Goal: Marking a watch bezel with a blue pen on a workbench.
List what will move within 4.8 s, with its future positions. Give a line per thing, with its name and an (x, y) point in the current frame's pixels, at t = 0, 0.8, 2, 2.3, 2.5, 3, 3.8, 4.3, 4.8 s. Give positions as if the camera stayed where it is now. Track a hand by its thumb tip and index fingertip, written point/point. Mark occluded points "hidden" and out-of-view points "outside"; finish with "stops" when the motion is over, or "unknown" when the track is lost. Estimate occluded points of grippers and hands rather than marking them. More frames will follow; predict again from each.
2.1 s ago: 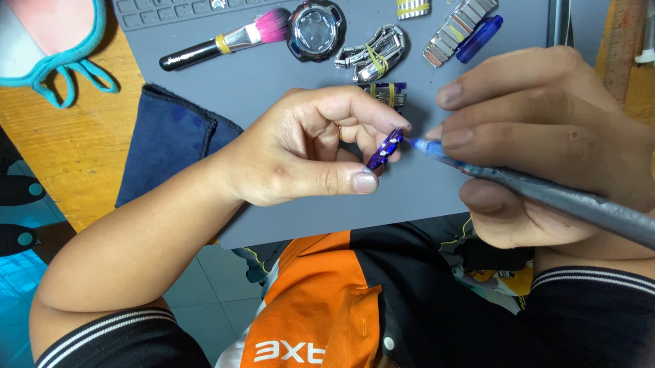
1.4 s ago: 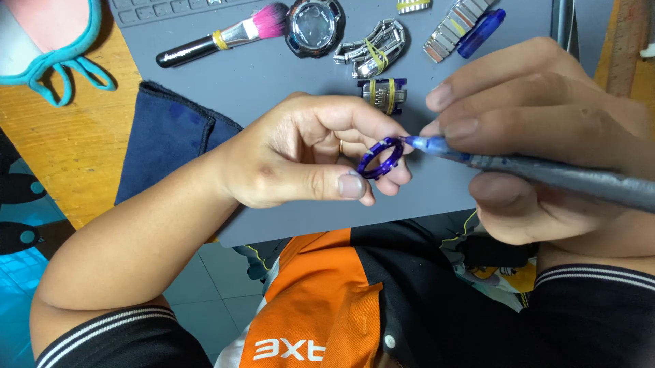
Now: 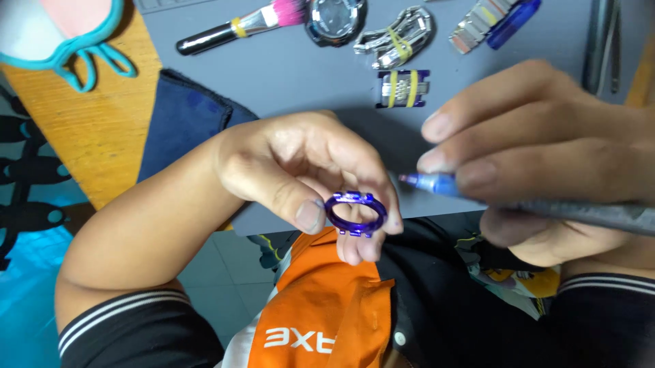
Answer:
purple watch bezel: (355, 214) (356, 239) (395, 91) (383, 70) (386, 84) (373, 67) (391, 77) (397, 149) (404, 134)
blue and silver marker pen: (568, 209) (552, 262) outside outside outside (636, 188) (559, 183) (628, 183) (620, 191)
left hand: (313, 225)/(396, 221) (310, 253)/(393, 248) (398, 152)/(405, 22) (351, 105)/(419, 23) (354, 117)/(427, 36) (353, 101)/(404, 22) (369, 110)/(418, 45) (366, 175)/(431, 127) (392, 164)/(435, 106)
right hand: (486, 202)/(466, 174) (469, 271)/(449, 237) (622, 133)/(615, 76) (592, 147)/(592, 77) (562, 161)/(552, 94) (543, 171)/(523, 99) (489, 125)/(486, 94) (540, 148)/(526, 101) (518, 185)/(494, 143)

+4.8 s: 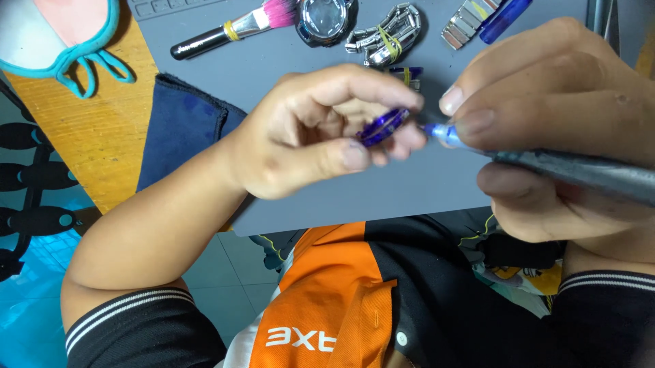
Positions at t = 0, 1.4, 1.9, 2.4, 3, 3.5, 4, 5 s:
purple watch bezel: (383, 127) (381, 142) (384, 142) (382, 141) (381, 141) (380, 138) (376, 135) (377, 146)
blue and silver marker pen: (578, 170) (569, 184) (574, 180) (567, 180) (563, 187) (556, 194) (554, 194) (537, 210)
left hand: (372, 155)/(411, 100) (367, 169)/(402, 107) (371, 170)/(402, 111) (370, 168)/(401, 110) (372, 168)/(403, 110) (369, 164)/(399, 103) (359, 163)/(400, 104) (376, 173)/(391, 113)
right hand: (487, 170)/(464, 131) (462, 182)/(452, 140) (464, 181)/(447, 138) (457, 182)/(443, 141) (457, 191)/(439, 142) (442, 185)/(433, 137) (444, 182)/(431, 136) (445, 209)/(430, 167)

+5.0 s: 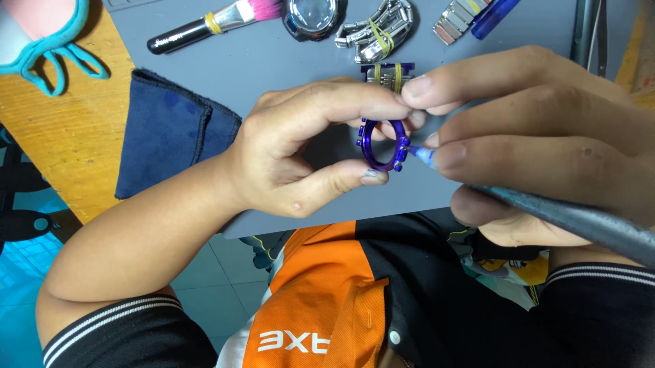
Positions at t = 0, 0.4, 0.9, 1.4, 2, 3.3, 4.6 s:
blue and silver marker pen: (568, 217) (547, 237) (550, 218) (553, 217) (542, 240) (546, 231) (561, 231)
left hand: (383, 173)/(400, 106) (373, 167)/(391, 108) (373, 172)/(390, 114) (375, 168)/(391, 109) (371, 168)/(388, 106) (371, 163)/(391, 99) (379, 176)/(391, 100)
right hand: (460, 213)/(445, 167) (447, 211)/(438, 173) (449, 214)/(439, 170) (451, 221)/(439, 178) (440, 218)/(428, 183) (439, 207)/(431, 171) (444, 208)/(445, 170)

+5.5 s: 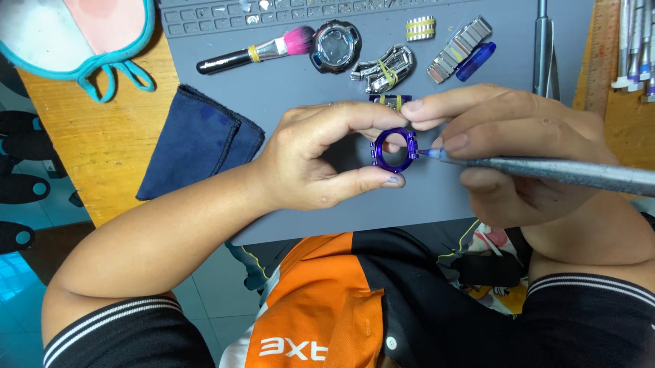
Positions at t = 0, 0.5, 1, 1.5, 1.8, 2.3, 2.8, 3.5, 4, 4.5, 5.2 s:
purple watch bezel: (394, 149) (402, 154) (397, 140) (379, 117) (366, 86) (376, 68) (381, 81) (360, 55) (378, 88) (375, 65) (379, 73)
blue and silver marker pen: (563, 172) (596, 193) (631, 204) outside (613, 60) (538, 66) (563, 89) (627, 170) (566, 141) (563, 116) (599, 112)
large blue pen cap with clip: (476, 61) (476, 61) (476, 61) (476, 61) (476, 61) (476, 61) (458, 82) (435, 77) (442, 104) (496, 111) (503, 105)
small blue pen cap: hidden outside outside outside (607, 156) (521, 107) (584, 171) outside (648, 168) (608, 120) outside
left hand: (399, 186)/(398, 122) (401, 190)/(408, 128) (386, 173)/(412, 119) (345, 136)/(417, 108) (338, 113)/(397, 80) (351, 94)/(412, 60) (353, 109)/(416, 70) (335, 75)/(400, 45) (351, 110)/(411, 78) (347, 76)/(410, 55) (352, 82)/(412, 67)
right hand: (474, 173)/(455, 146) (482, 191)/(460, 162) (505, 194)/(479, 159) (580, 153)/(554, 111) (580, 10)/outside (488, 83)/(551, 13) (458, 118)/(528, 42) (584, 158)/(506, 107) (477, 112)/(442, 83) (506, 117)/(520, 109) (514, 98)/(527, 71)

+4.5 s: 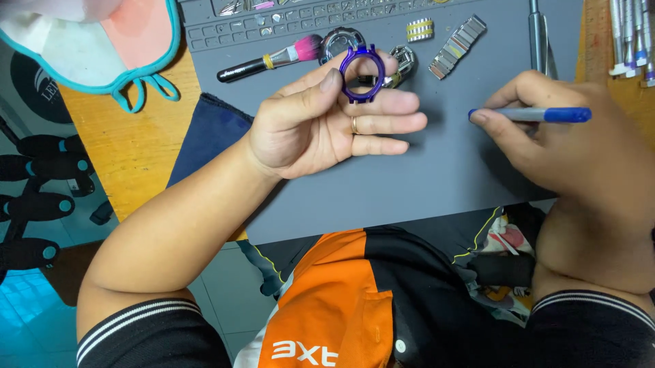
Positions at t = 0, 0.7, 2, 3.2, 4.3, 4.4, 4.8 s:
purple watch bezel: (362, 75) (367, 83) (365, 88) (377, 87) (343, 76) (342, 75) (344, 84)
blue and silver marker pen: (530, 114) (552, 104) (473, 151) (471, 126) (573, 105) (557, 103) (556, 97)
large blue pen cap with clip: (475, 116) (475, 106) hidden (438, 116) (405, 85) (404, 83) (402, 96)
small blue pen cap: (568, 114) (605, 104) (543, 183) (458, 179) outside outside outside
left hand: (339, 83)/(390, 66) (344, 89)/(395, 79) (342, 95)/(392, 82) (359, 109)/(401, 79) (326, 90)/(373, 56) (326, 90)/(377, 52) (328, 96)/(378, 68)
right hand: (482, 119)/(494, 111) (482, 98)/(491, 76) (417, 160)/(419, 120) (422, 133)/(459, 110) (500, 101)/(489, 70) (482, 100)/(475, 70) (486, 102)/(477, 71)

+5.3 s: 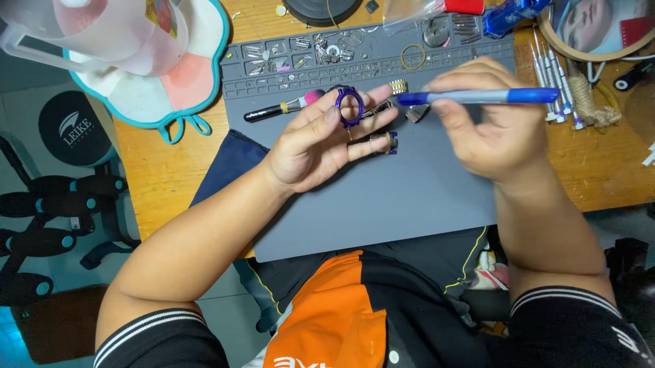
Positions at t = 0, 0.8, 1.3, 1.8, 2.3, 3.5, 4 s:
purple watch bezel: (349, 106) (373, 99) (368, 141) (364, 175) (359, 177) (347, 185) (348, 187)
blue and silver marker pen: (481, 97) (503, 117) (465, 116) (453, 125) (495, 132) (422, 185) (419, 193)
large blue pen cap with clip: (413, 99) (483, 154) (487, 165) (491, 177) (496, 191) (456, 180) (454, 190)
small blue pen cap: (533, 95) (516, 88) (458, 99) (443, 113) (444, 137) stops
left hand: (338, 115)/(368, 105) (362, 104)/(389, 95) (354, 150)/(380, 145) (345, 184)/(382, 174) (339, 184)/(378, 177) (330, 194)/(362, 180) (332, 199)/(360, 183)
right hand: (437, 99)/(435, 86) (486, 125)/(488, 109) (459, 112)/(464, 113) (445, 124)/(445, 113) (500, 100)/(495, 91) (388, 193)/(389, 180) (382, 203)/(386, 183)

